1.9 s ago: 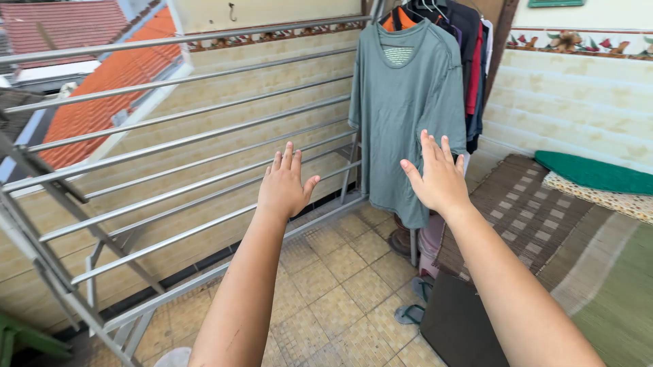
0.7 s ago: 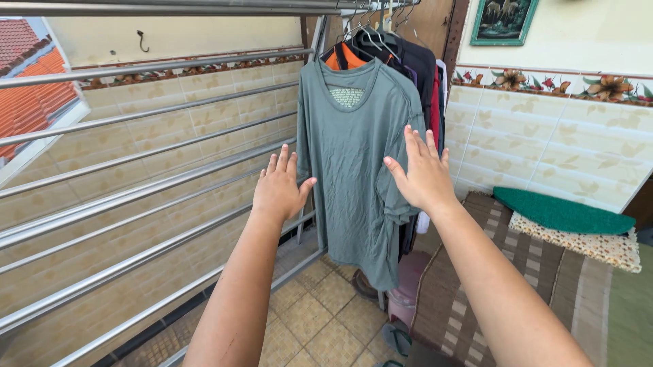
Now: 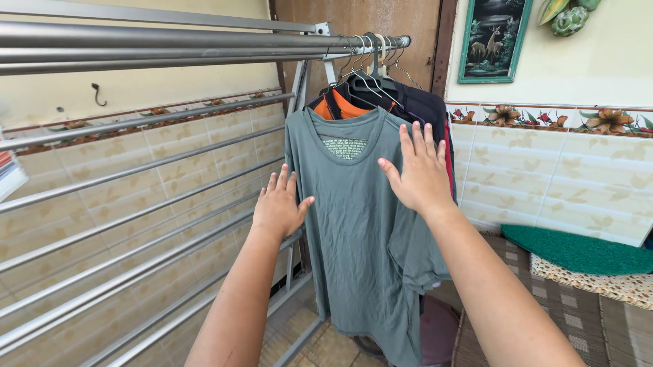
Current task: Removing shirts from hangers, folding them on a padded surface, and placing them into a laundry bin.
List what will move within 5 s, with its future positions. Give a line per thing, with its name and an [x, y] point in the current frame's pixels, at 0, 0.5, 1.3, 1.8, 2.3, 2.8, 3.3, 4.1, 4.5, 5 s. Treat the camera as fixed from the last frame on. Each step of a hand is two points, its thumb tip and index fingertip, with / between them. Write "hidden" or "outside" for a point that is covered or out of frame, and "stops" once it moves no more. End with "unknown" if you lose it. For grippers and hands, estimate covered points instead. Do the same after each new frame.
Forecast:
grey-green T-shirt: [362, 229] [362, 229] [352, 220] [346, 197] [353, 199] [354, 257] [353, 305] outside outside outside
thin wire hanger: [339, 98] [339, 98] [342, 94] [341, 59] [350, 77] [353, 147] [354, 211] [388, 333] outside outside
left hand: [313, 197]/[292, 177] [308, 152]/[289, 123] [291, 117]/[287, 121] [289, 91]/[285, 94] [299, 106]/[297, 111] [300, 165]/[301, 169] [301, 220]/[300, 224] [308, 329]/[305, 334] outside outside
right hand: [380, 158]/[403, 129] [369, 138]/[390, 111] [387, 117]/[395, 114] [392, 91]/[399, 89] [404, 107]/[408, 105] [407, 179]/[409, 178] [410, 246]/[411, 246] [455, 365]/[452, 361] outside outside

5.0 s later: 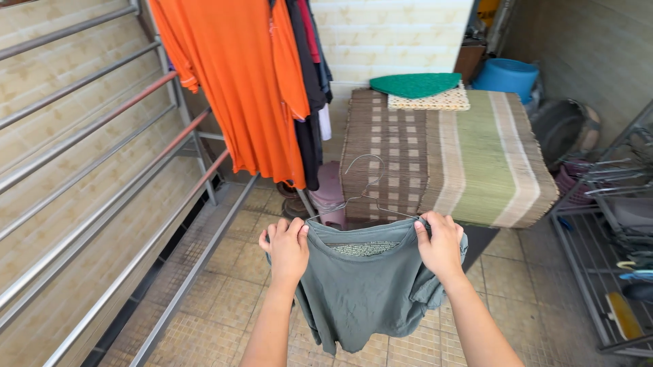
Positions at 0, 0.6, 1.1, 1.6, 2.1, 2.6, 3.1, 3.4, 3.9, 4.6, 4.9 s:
grey-green T-shirt: [362, 291] [442, 201] [523, 62] [467, 79] [446, 114] [443, 139] [446, 139] [446, 139] [442, 143] [443, 132] [430, 135]
thin wire hanger: [364, 207] [447, 113] outside [468, 8] [443, 81] [432, 102] [428, 104] [429, 103] [430, 101] [414, 96] [419, 101]
left hand: [305, 228]/[303, 233] [377, 129]/[373, 136] outside [414, 23]/[409, 29] [412, 80]/[411, 68] [455, 105]/[458, 102] [445, 107]/[446, 110] [436, 104]/[439, 106] [432, 102]/[437, 104] [433, 99]/[433, 102] [387, 109]/[387, 100]
right hand: [417, 224]/[419, 225] [505, 142]/[503, 151] outside [515, 29]/[516, 30] [473, 96]/[472, 98] [460, 113]/[462, 115] [468, 111]/[467, 110] [475, 112]/[473, 110] [483, 121]/[478, 120] [444, 109]/[443, 111] [439, 108]/[439, 110]

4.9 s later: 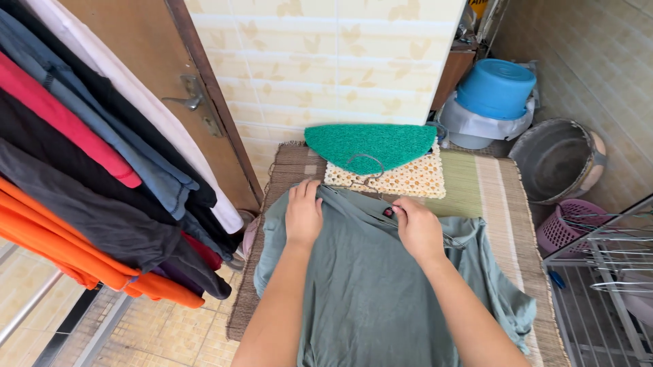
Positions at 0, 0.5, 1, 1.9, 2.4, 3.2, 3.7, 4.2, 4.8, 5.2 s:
grey-green T-shirt: [369, 291] [376, 294] [379, 296] [334, 229] stops
thin wire hanger: [365, 192] [398, 206] [446, 207] [513, 254] outside outside outside outside outside outside
left hand: [318, 200]/[317, 184] [321, 195]/[324, 193] [319, 200]/[319, 186] [427, 202]/[425, 203] outside outside outside/[647, 342] [645, 319]/[646, 324] [626, 307]/[628, 313] [624, 307]/[621, 303]
right hand: [396, 208]/[395, 209] [427, 208]/[423, 212] [482, 216]/[476, 221] [592, 329]/[582, 344] outside outside outside outside outside outside

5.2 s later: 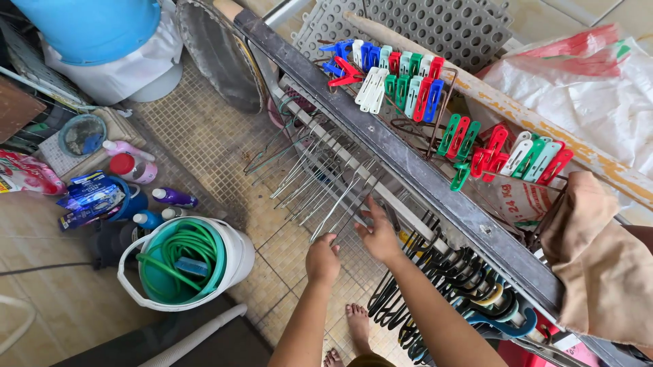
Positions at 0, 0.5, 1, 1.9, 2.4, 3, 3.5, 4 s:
thin wire hanger: [350, 212] [340, 227] [340, 227] hidden hidden hidden hidden hidden
left hand: [338, 250]/[337, 240] [319, 274]/[312, 261] [298, 324]/[281, 300] outside outside outside outside outside
right hand: [355, 225]/[370, 198] [356, 259]/[368, 222] [348, 333]/[351, 283] outside outside outside outside outside

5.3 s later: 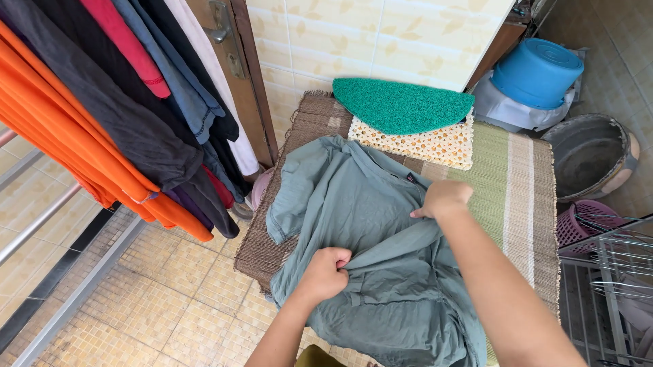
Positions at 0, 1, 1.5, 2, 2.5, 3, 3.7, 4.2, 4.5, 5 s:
grey-green T-shirt: [372, 255] [351, 244] [344, 236] [349, 230] [347, 230] [340, 225] [328, 219] [342, 231] [339, 252] [330, 251]
left hand: [333, 276]/[330, 267] [278, 193]/[280, 201] [300, 186]/[306, 179] [277, 193]/[263, 182] [267, 202]/[268, 200] [254, 186]/[252, 190] [307, 218]/[293, 233] [332, 263]/[327, 270] [322, 240]/[327, 242] [312, 212]/[307, 206]
right hand: [406, 216]/[439, 208] [398, 140]/[399, 141] [350, 156]/[345, 140] [374, 154]/[367, 147] [399, 159]/[387, 155] [376, 123]/[365, 124] [348, 189]/[358, 193] [348, 314]/[362, 305] [366, 353]/[378, 329] outside/[291, 353]

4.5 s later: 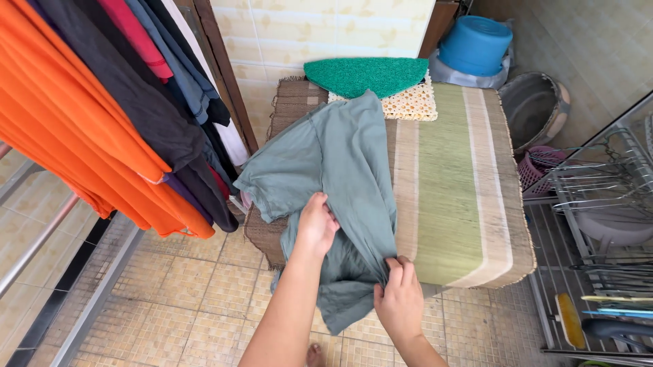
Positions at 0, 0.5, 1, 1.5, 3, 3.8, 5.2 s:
grey-green T-shirt: [342, 204] [335, 202] [324, 199] [334, 202] [391, 184] [403, 170] [384, 156]
left hand: [325, 197]/[330, 197] [313, 168]/[305, 171] [283, 192]/[269, 211] [340, 202]/[350, 194] [355, 120]/[351, 105] [272, 160]/[268, 165] [284, 132]/[292, 132]
right hand: [382, 287]/[389, 262] [329, 312]/[317, 299] [331, 278]/[333, 271] [360, 283]/[362, 280] [507, 169]/[513, 160] [330, 209]/[324, 170] [499, 178]/[490, 164]

